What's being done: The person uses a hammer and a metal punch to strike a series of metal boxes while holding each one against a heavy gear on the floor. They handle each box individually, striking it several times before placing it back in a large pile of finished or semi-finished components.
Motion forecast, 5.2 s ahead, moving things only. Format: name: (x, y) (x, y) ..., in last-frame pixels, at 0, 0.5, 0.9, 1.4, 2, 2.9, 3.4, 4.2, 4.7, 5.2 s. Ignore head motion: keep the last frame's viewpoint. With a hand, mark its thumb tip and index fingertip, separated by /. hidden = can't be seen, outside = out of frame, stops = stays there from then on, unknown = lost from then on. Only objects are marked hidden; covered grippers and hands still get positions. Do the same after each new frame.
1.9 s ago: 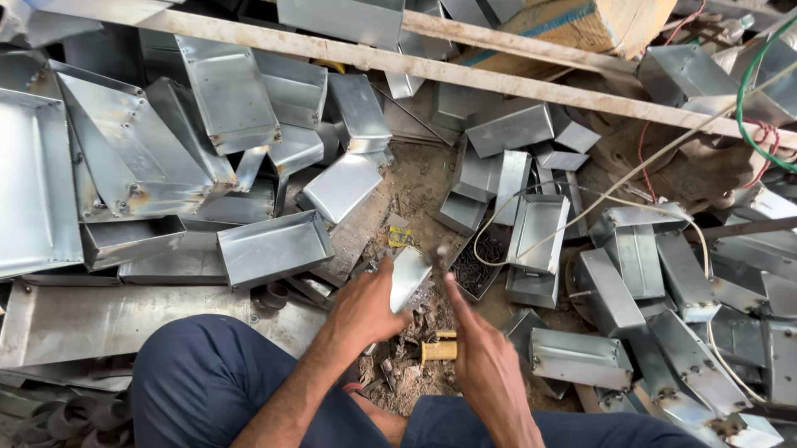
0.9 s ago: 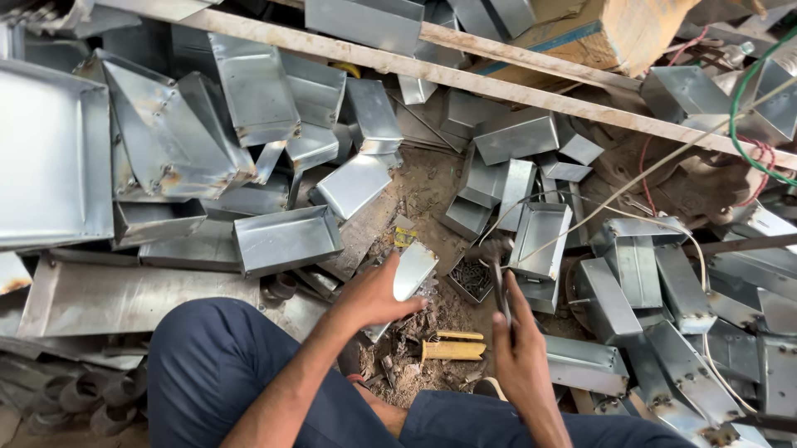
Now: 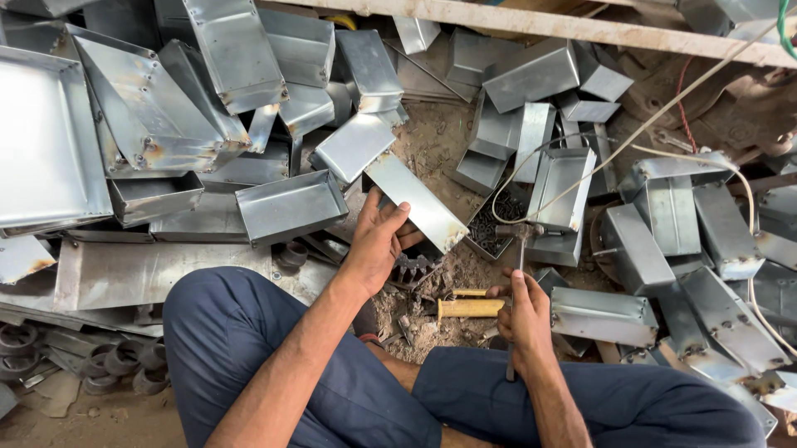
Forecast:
small welded sheet-metal box: (416, 204) (416, 201) (417, 201) (416, 207) (410, 177) (413, 176) (412, 176) (415, 180) (413, 187) (421, 194)
ball-peen hammer: (518, 274) (514, 275) (514, 274) (514, 272) (514, 272) (515, 272) (515, 272) (514, 272) (505, 265) (532, 244)
left hand: (404, 205)/(400, 182) (409, 204)/(406, 185) (414, 208)/(408, 185) (421, 209)/(413, 189) (423, 214)/(418, 213) (425, 214)/(419, 215) (425, 215)/(420, 214) (428, 217)/(422, 216) (426, 226)/(422, 221) (428, 234)/(427, 234)
right hand: (517, 274)/(502, 270) (514, 277)/(499, 274) (515, 275)/(498, 273) (515, 275)/(497, 272) (516, 274)/(499, 272) (517, 275)/(499, 271) (517, 274)/(499, 271) (515, 274)/(498, 272) (504, 281)/(502, 253) (523, 288)/(533, 244)

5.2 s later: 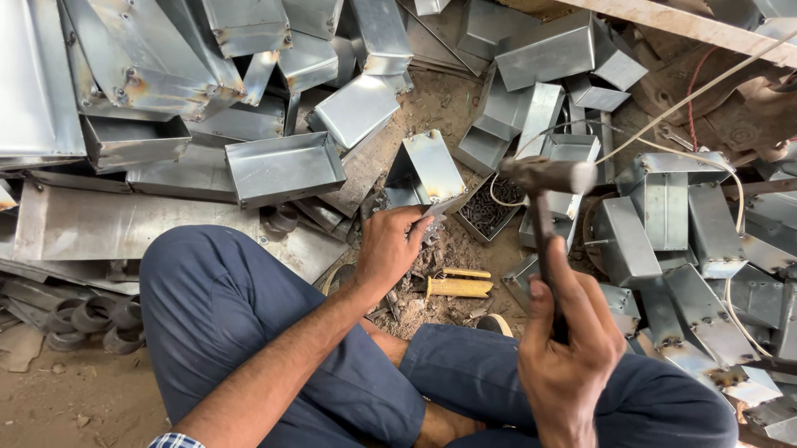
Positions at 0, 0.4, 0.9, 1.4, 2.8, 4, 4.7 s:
small welded sheet-metal box: (426, 177) (425, 177) (419, 178) (422, 178) (421, 174) (434, 174) (411, 205)
ball-peen hammer: (545, 240) (515, 238) (521, 249) (495, 271) (502, 281) (507, 281) (493, 289)
left hand: (430, 219)/(428, 219) (430, 219)/(429, 220) (426, 220)/(424, 222) (428, 219)/(427, 221) (434, 217)/(427, 214) (435, 218)/(427, 205) (418, 210)/(418, 202)
right hand: (531, 284)/(548, 241) (508, 291)/(516, 245) (509, 291)/(527, 248) (482, 299)/(501, 259) (536, 265)/(493, 259) (492, 266)/(499, 283) (494, 268)/(490, 289)

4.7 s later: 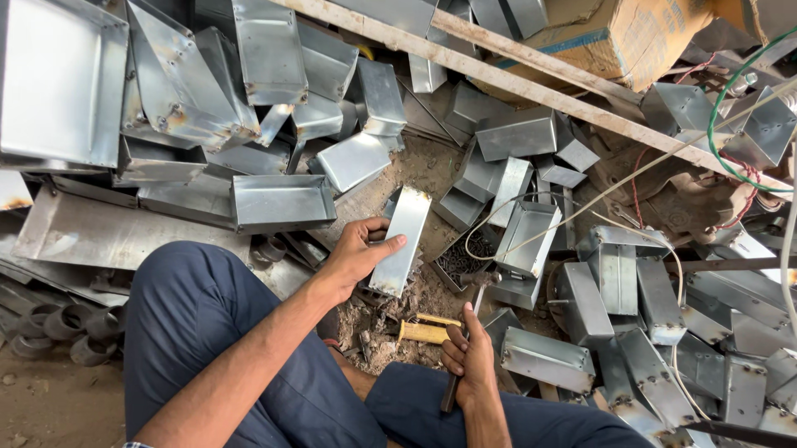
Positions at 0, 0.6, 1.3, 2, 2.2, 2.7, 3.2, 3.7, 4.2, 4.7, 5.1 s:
small welded sheet-metal box: (398, 240) (411, 249) (424, 279) (419, 269) (407, 264) (377, 275) (369, 268) (378, 257) (408, 224) stops
ball-peen hammer: (468, 326) (458, 322) (476, 305) (484, 300) (486, 299) (472, 297) (495, 254) (489, 285) (536, 313) (497, 295) (501, 262)
left hand: (404, 245)/(406, 239) (402, 243)/(410, 244) (418, 257)/(416, 252) (432, 265)/(412, 232) (421, 255)/(401, 232) (397, 264)/(383, 248) (386, 257)/(375, 257) (392, 241)/(385, 237) (413, 239)/(394, 187) (417, 264)/(386, 192) (417, 265)/(384, 192)
right hand: (470, 306)/(465, 326) (460, 301)/(445, 310) (437, 312)/(462, 305) (483, 298)/(466, 298) (485, 298)/(466, 300) (477, 299)/(456, 315) (489, 272)/(469, 293) (486, 289)/(469, 308) (523, 325)/(508, 316) (496, 319)/(508, 279) (505, 288)/(517, 246)

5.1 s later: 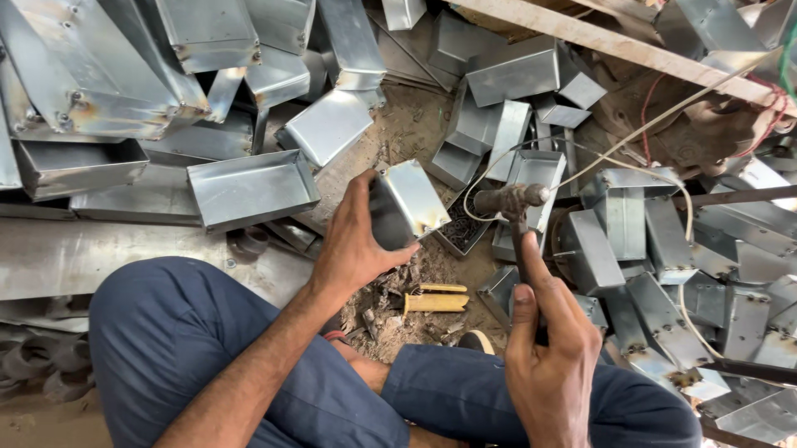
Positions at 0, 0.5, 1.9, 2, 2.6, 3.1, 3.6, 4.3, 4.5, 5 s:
small welded sheet-metal box: (407, 205) (411, 205) (407, 204) (409, 203) (397, 209) (380, 195) (372, 191) (420, 253) (425, 247) (422, 242)
ball-peen hammer: (522, 253) (501, 236) (533, 209) (546, 240) (499, 295) (495, 301) (494, 302) (483, 301) (491, 293) (493, 277)
left hand: (418, 250)/(373, 170) (419, 248)/(377, 172) (415, 248)/(375, 170) (414, 250)/(375, 170) (401, 221)/(363, 179) (379, 198)/(364, 191) (366, 187)/(375, 199) (385, 210)/(430, 250) (384, 226)/(391, 244) (435, 301)/(407, 194)
right hand: (527, 283)/(540, 233) (494, 264)/(502, 215) (511, 235)/(531, 188) (533, 259)/(554, 214) (491, 296)/(501, 269) (488, 295)/(498, 271) (488, 295)/(499, 270) (455, 302)/(470, 282) (455, 291)/(470, 270) (463, 272)/(486, 251)

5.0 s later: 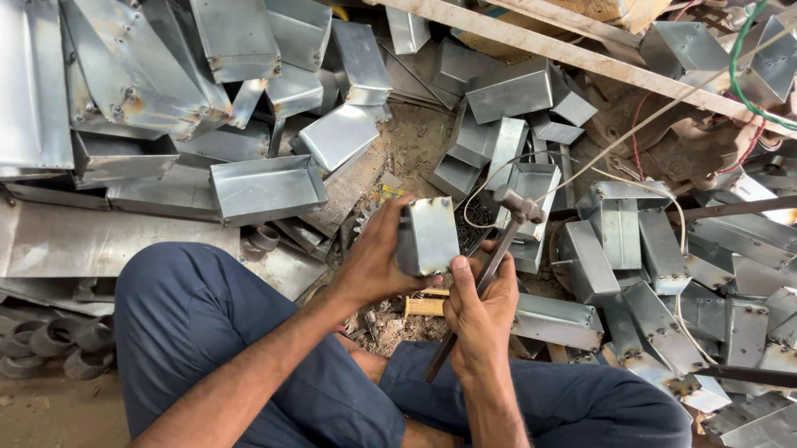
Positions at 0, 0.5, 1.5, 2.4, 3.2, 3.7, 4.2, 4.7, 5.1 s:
small welded sheet-metal box: (427, 236) (423, 222) (421, 223) (421, 225) (412, 204) (420, 222) (396, 210) (393, 218) (396, 217)
ball-peen hammer: (491, 268) (552, 202) (550, 246) (525, 281) (520, 273) (523, 271) (486, 268) (466, 305) (468, 297)
left hand: (438, 292)/(414, 194) (425, 269)/(403, 184) (419, 273)/(400, 185) (428, 238)/(397, 193) (379, 183)/(409, 199) (381, 182)/(445, 196) (406, 206)/(384, 195) (399, 214)/(375, 189) (400, 211)/(379, 185)
right hand: (464, 262)/(485, 245) (525, 230)/(539, 184) (543, 254)/(558, 212) (522, 277)/(534, 257) (520, 269)/(528, 249) (522, 270)/(531, 251) (485, 281)/(501, 247) (456, 323)/(465, 282) (454, 321)/(462, 280)

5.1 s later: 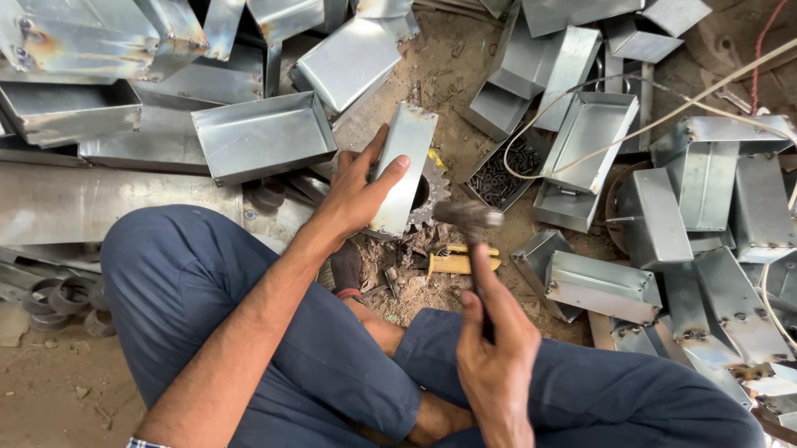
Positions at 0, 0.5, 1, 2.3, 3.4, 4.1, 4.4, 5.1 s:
small welded sheet-metal box: (401, 171) (400, 170) (398, 168) (409, 193) (439, 166) (437, 156) (443, 161) (414, 241)
ball-peen hammer: (479, 271) (481, 267) (464, 223) (469, 250) (550, 289) (434, 239) (416, 226) (509, 259)
left hand: (403, 163)/(382, 130) (401, 159)/(382, 127) (396, 159)/(377, 128) (370, 194)/(394, 118) (448, 210)/(429, 192) (446, 206)/(426, 187) (445, 212)/(431, 189) (386, 143)/(442, 169)
right hand: (461, 299)/(474, 252) (462, 283)/(482, 245) (458, 247)/(482, 202) (424, 243)/(449, 220) (537, 312)/(565, 246) (437, 272)/(433, 202) (451, 259)/(463, 180) (475, 268)/(510, 221)

